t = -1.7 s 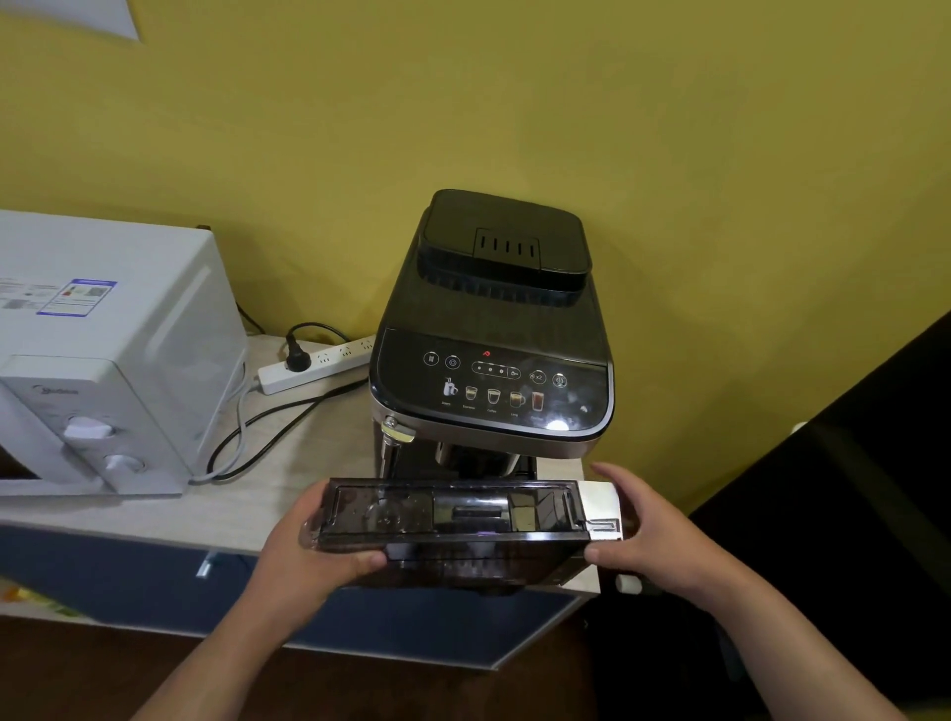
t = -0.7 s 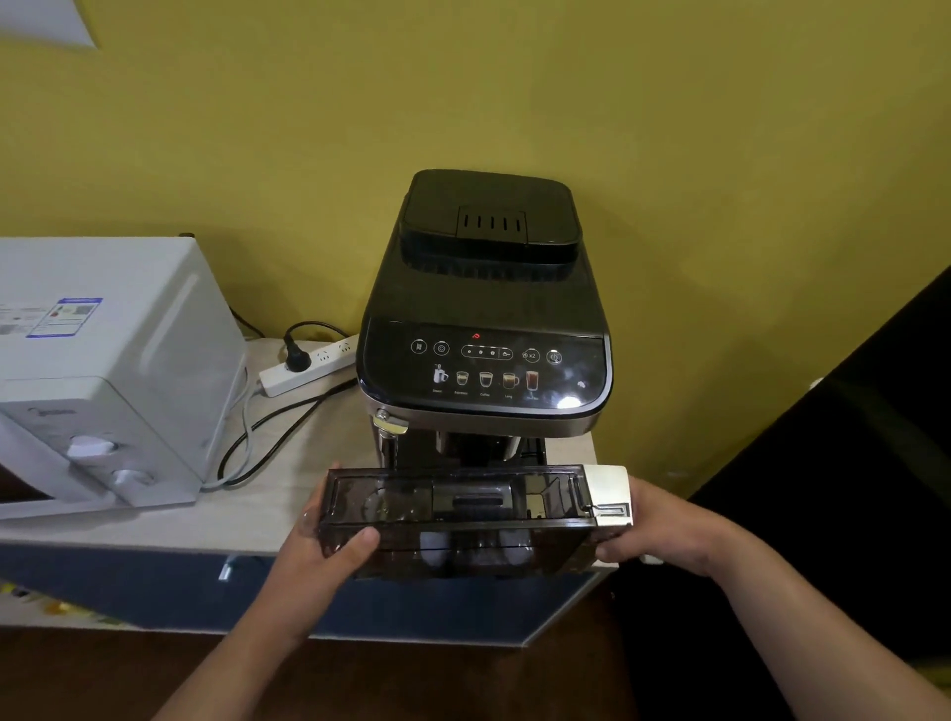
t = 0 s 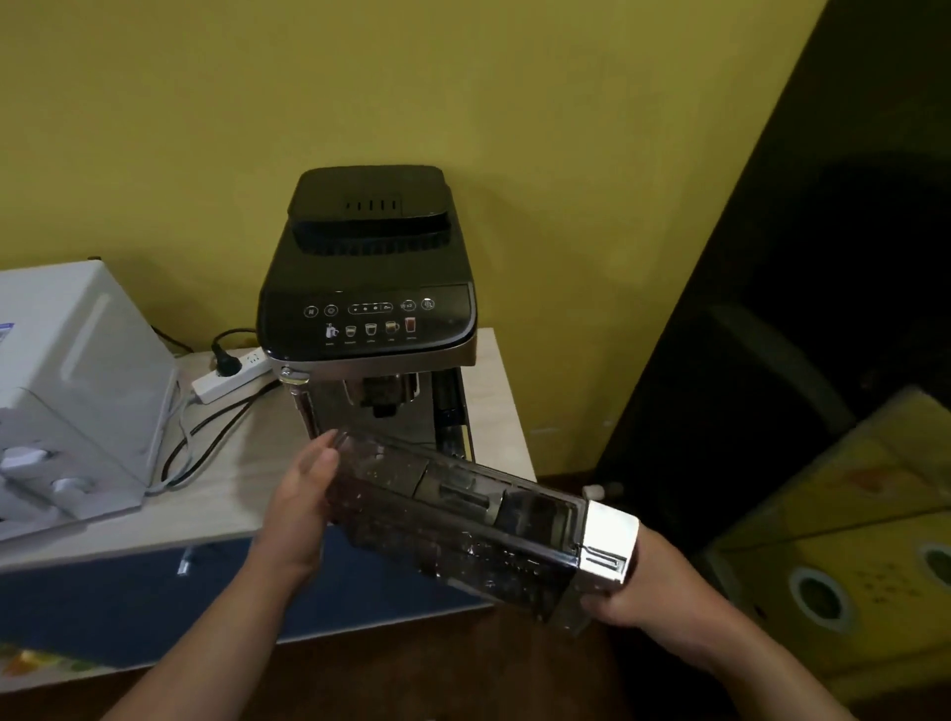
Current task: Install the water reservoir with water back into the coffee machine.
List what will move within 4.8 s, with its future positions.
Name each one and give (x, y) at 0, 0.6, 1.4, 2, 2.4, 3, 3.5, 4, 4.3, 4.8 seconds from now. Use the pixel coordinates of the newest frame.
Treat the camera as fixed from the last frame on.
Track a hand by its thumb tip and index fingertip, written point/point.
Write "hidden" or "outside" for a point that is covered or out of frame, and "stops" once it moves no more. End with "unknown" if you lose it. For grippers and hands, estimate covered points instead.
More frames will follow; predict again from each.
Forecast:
clear water reservoir with silver front: (468, 523) (546, 594) (498, 529) (488, 493) (481, 477) (476, 461) (471, 464) (473, 458) (468, 455) (477, 455)
left hand: (340, 444)/(352, 432) (555, 585)/(527, 489) (494, 523)/(507, 458) (476, 485)/(498, 433) (472, 467)/(492, 422) (465, 440)/(487, 405) (467, 439)/(482, 404) (476, 453)/(454, 419) (460, 450)/(455, 429) (469, 448)/(452, 427)
right hand: (570, 620)/(565, 527) outside/(636, 649) (494, 660)/(552, 616) (465, 607)/(520, 575) (456, 583)/(506, 555) (451, 554)/(502, 527) (443, 557)/(494, 529) (440, 556)/(495, 528) (434, 554)/(487, 527) (451, 556)/(502, 525)

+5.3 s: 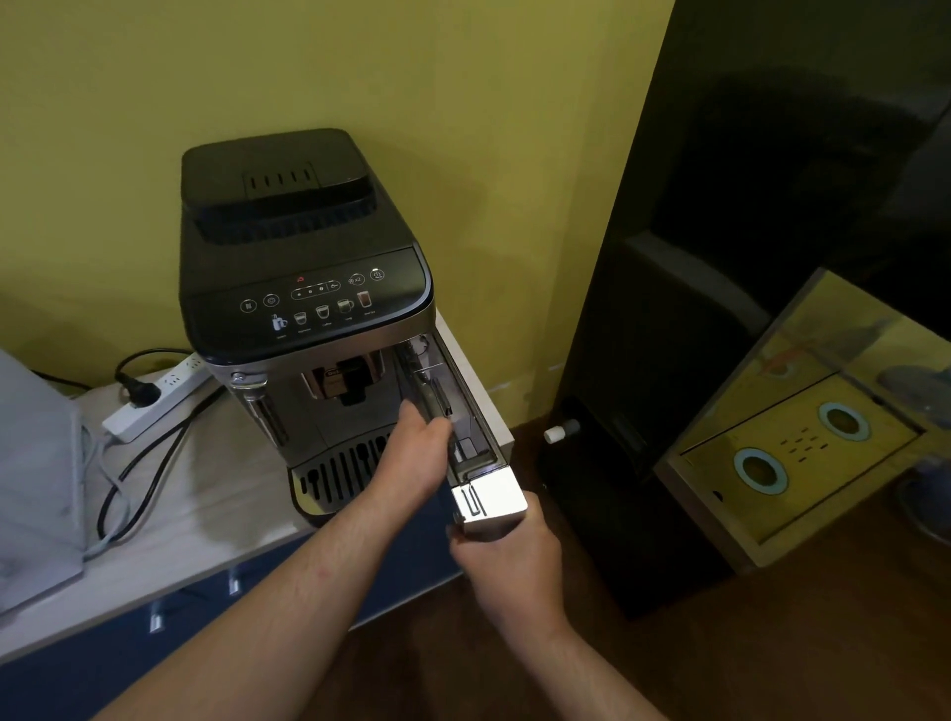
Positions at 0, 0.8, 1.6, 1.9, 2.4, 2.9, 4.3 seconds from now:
clear water reservoir with silver front: (453, 421) (453, 426) (463, 422) (449, 422) (432, 430) (443, 426) (441, 429)
left hand: (444, 419)/(440, 404) (420, 417)/(449, 420) (546, 502)/(457, 467) (524, 511)/(460, 476) (523, 507)/(445, 479) (532, 500)/(464, 469) (529, 517)/(455, 481)
right hand: (440, 532)/(488, 491) (475, 544)/(465, 493) (527, 466)/(521, 479) (456, 365)/(451, 382) (434, 368)/(419, 400) (433, 366)/(412, 392) (434, 354)/(411, 384)

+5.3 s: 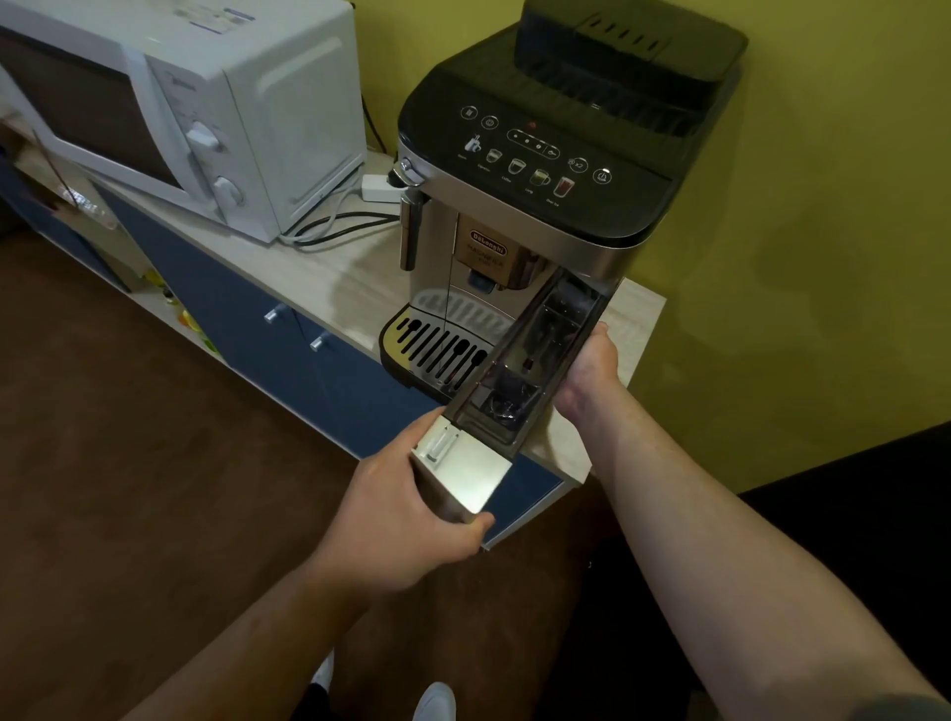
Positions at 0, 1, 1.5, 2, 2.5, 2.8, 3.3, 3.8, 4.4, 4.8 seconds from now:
clear water reservoir with silver front: (523, 379) (543, 365) (553, 344) (554, 341) (558, 334) (552, 343) (551, 340) (551, 342) (562, 321) (564, 309)
left hand: (492, 525)/(473, 417) (530, 481)/(512, 383) (551, 439)/(533, 359) (554, 425)/(534, 351) (546, 430)/(500, 340) (539, 393)/(489, 391) (536, 398)/(504, 408) (538, 399)/(514, 406) (573, 335)/(555, 360) (583, 319)/(574, 336)
right hand: (595, 325)/(549, 329) (620, 290)/(567, 293) (632, 268)/(584, 271) (628, 263)/(587, 268) (664, 211)/(710, 144) (579, 214)/(586, 139) (570, 217)/(617, 142) stops

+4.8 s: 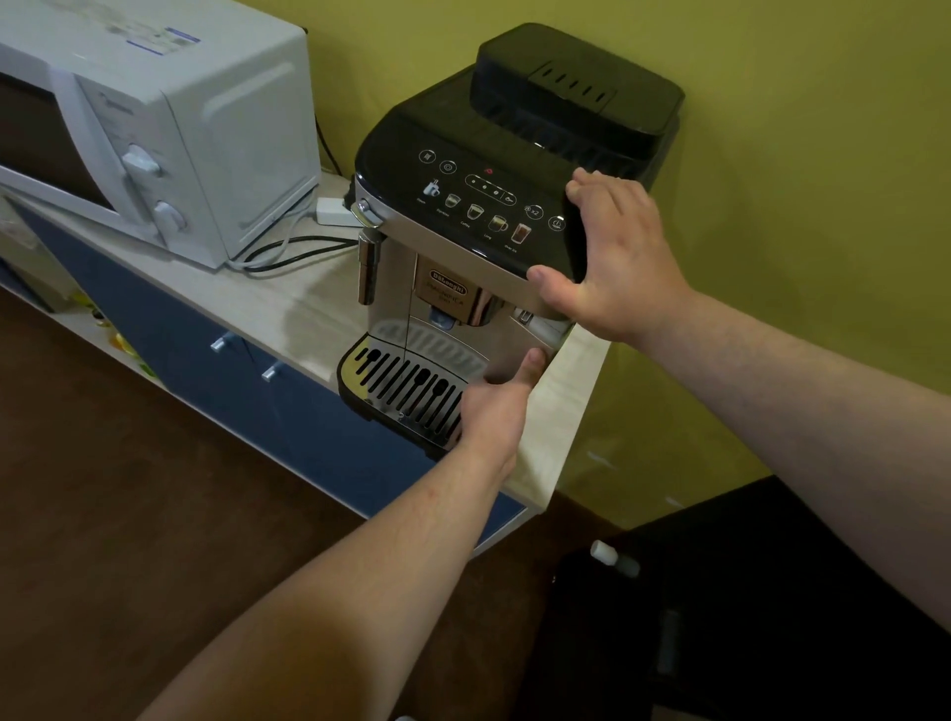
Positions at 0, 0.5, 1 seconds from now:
left hand: (542, 354)/(534, 369) (546, 345)/(541, 356) (553, 340)/(549, 356)

